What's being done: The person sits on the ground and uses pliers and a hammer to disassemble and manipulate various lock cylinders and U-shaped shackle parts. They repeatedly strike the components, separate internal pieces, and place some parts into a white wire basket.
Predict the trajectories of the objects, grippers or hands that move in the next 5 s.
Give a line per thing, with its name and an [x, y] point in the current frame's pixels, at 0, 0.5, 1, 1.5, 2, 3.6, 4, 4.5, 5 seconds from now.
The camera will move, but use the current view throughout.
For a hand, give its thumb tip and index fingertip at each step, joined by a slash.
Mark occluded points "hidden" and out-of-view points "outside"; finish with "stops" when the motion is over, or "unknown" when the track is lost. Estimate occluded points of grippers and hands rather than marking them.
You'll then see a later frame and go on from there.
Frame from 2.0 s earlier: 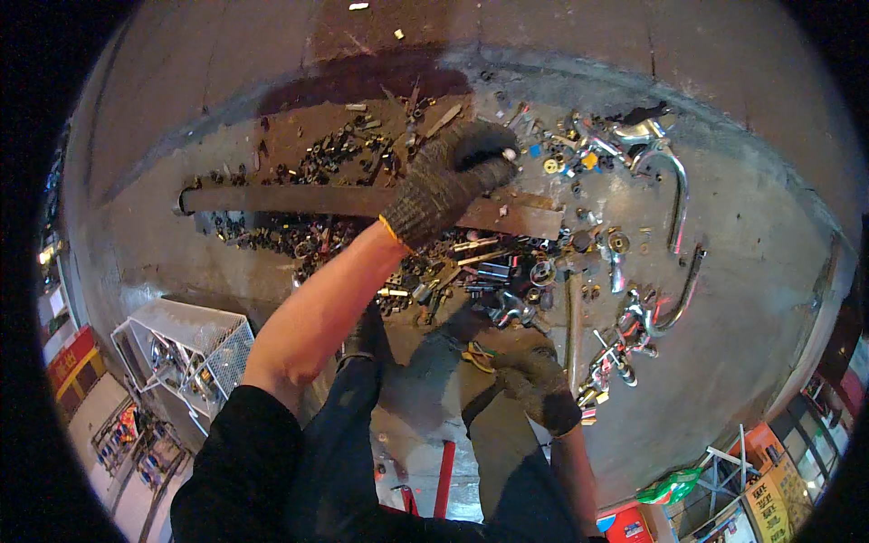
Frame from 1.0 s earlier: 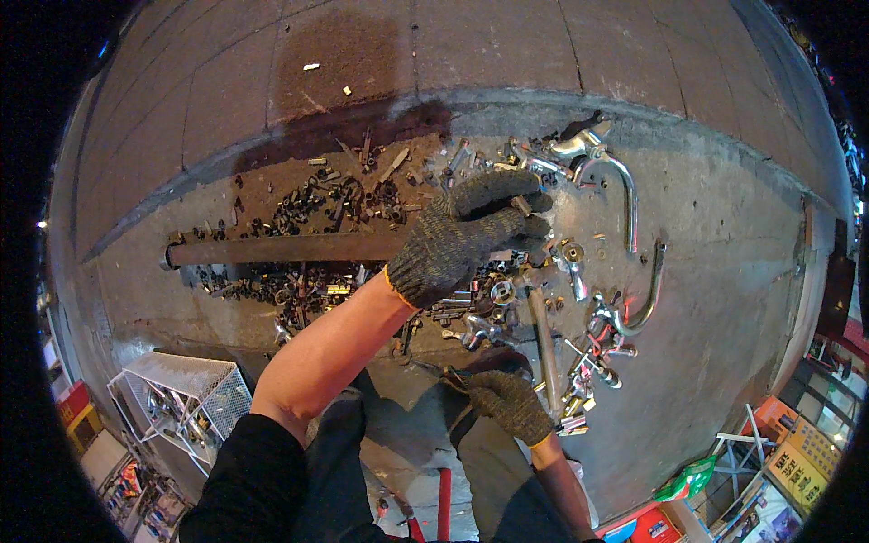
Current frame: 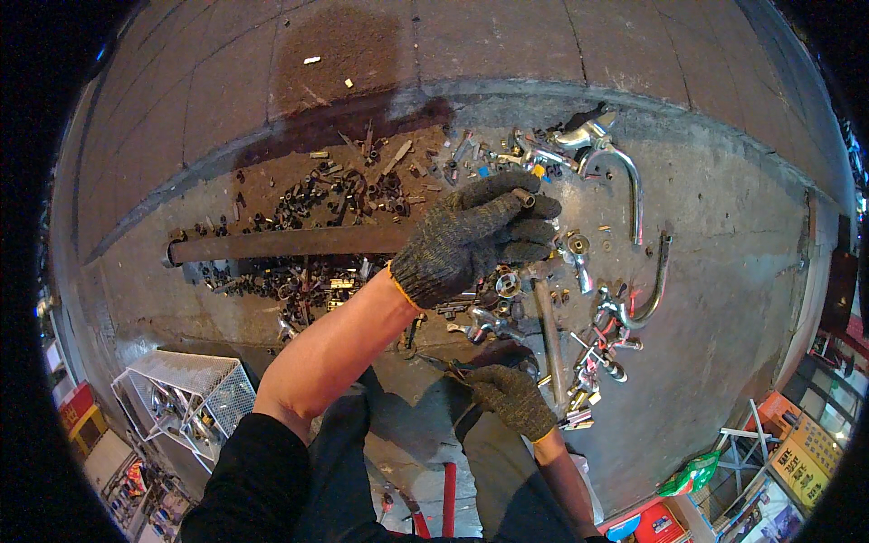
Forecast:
left hand: [511, 198]/[536, 182] [500, 208]/[524, 202] [207, 350]/[211, 342] [147, 423]/[144, 421] [423, 376]/[432, 358] [293, 280]/[296, 275] [144, 412]/[144, 404] [165, 407]/[165, 407] [357, 255]/[357, 227]
right hand: [476, 387]/[472, 375] [475, 387]/[471, 374] [492, 378]/[487, 371] [487, 371]/[485, 364] [457, 375]/[453, 366] [501, 332]/[491, 336] [499, 340]/[496, 339] [504, 354]/[497, 351] [474, 376]/[476, 365]

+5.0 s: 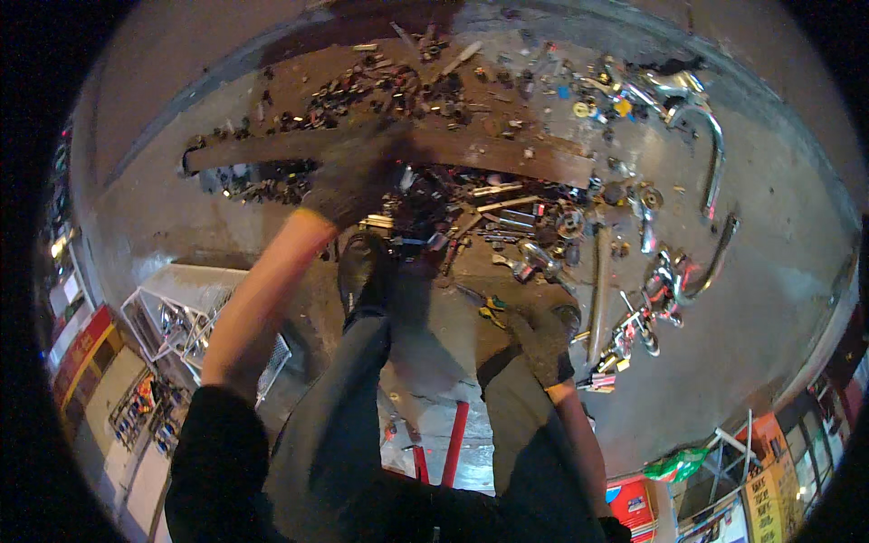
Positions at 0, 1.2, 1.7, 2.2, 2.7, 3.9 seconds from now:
long rusty steel bar: [405, 145] [365, 64] [226, 132] stops
chrome water tap: [534, 261] [534, 261] [534, 261] [534, 261] [495, 246] hidden
left hand: [399, 162]/[404, 131] [432, 74]/[427, 53] [457, 268]/[470, 246] [435, 333]/[441, 318] [413, 314]/[427, 297] [426, 294]/[437, 285]
right hand: [511, 318]/[514, 306] [529, 321]/[528, 309] [519, 305]/[519, 297] [485, 317]/[486, 298] [523, 268]/[528, 249] [493, 210]/[496, 198]

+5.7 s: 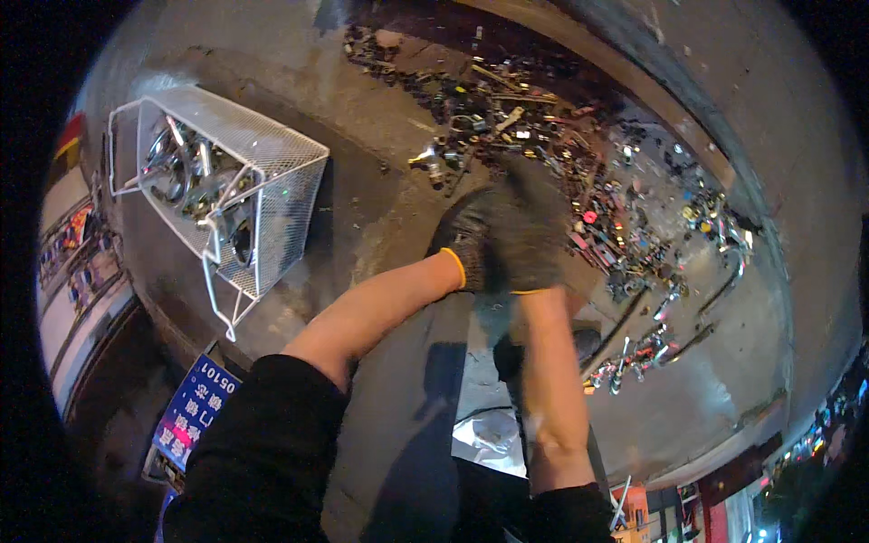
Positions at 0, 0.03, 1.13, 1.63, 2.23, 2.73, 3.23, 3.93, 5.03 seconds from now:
small chrome and brass valve: [430, 160] [430, 160] [423, 168] [218, 181] hidden hidden hidden hidden hidden
left hand: [505, 272]/[515, 263] [506, 273]/[516, 264] [506, 267]/[516, 259] [488, 253]/[496, 240] [526, 271]/[529, 264] [520, 267]/[524, 260] [507, 288]/[514, 267] [252, 126]/[248, 119] [78, 373]/[74, 358]
right hand: [480, 207]/[490, 186] [507, 210]/[518, 192] [432, 169]/[432, 150] [270, 188]/[264, 151] [553, 210]/[554, 194] [544, 254]/[545, 237] [503, 310]/[482, 274] [352, 525]/[357, 508] [332, 514]/[313, 506]

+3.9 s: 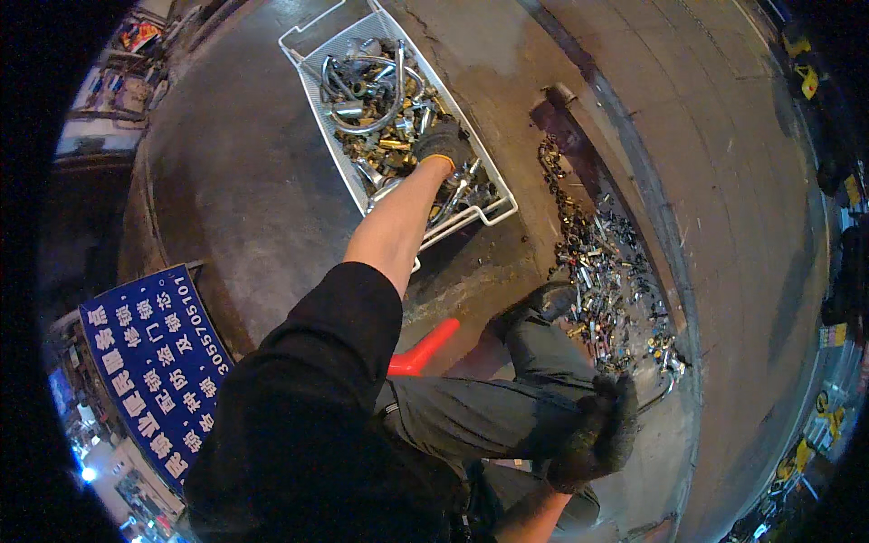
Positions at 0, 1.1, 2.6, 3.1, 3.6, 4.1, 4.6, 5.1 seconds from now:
chrome water tap: hidden [298, 165] [208, 244] [201, 247] [222, 217] [260, 227] hidden hidden
left hand: [466, 141]/[456, 130] [232, 120]/[275, 103] [128, 180]/[182, 126] [162, 223]/[188, 151] [231, 225]/[226, 170] [207, 177]/[248, 117] [324, 96]/[340, 91] [542, 475]/[566, 458]
right hand: [599, 401]/[614, 380] [604, 386]/[625, 361] [597, 384]/[625, 355] [588, 382]/[626, 356] [584, 391]/[624, 360] [590, 387]/[624, 361] [593, 390]/[620, 367] [579, 442]/[595, 416]

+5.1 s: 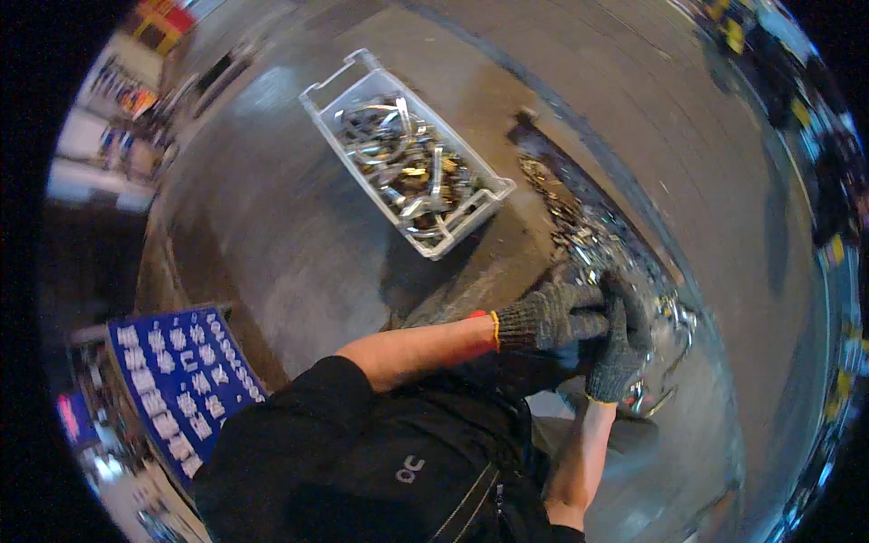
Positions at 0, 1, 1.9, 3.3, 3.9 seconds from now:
chrome mixer faucet body: [683, 319] [683, 319] [642, 316] [622, 316] [642, 336]
left hand: [593, 339]/[605, 320] [554, 297]/[559, 293] [566, 289]/[571, 285] [623, 327]/[629, 316] [653, 333]/[649, 334]
right hand: [609, 302]/[613, 282] [638, 354]/[636, 354] [647, 319]/[652, 314] [613, 334]/[608, 332] [659, 357]/[655, 348]

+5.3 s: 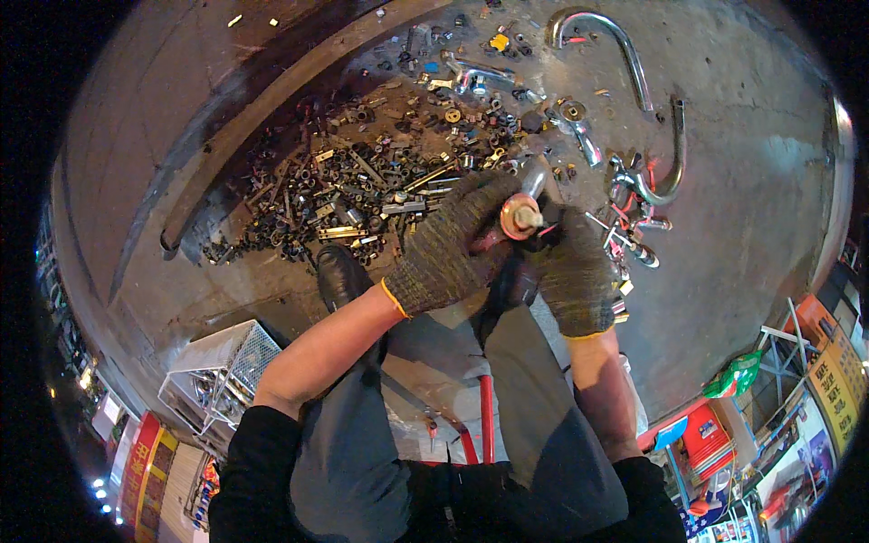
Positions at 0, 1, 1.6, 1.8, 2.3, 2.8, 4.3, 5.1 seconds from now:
chrome mixer faucet body: [520, 214] [532, 252] outside outside outside outside outside outside
white cigarette: [547, 231] [568, 327] [566, 470] [559, 524] outside hidden hidden hidden
left hand: [504, 246]/[509, 184] [536, 230]/[552, 200] unknown
right hand: [538, 231]/[542, 210] [551, 271]/[561, 218] outside unknown

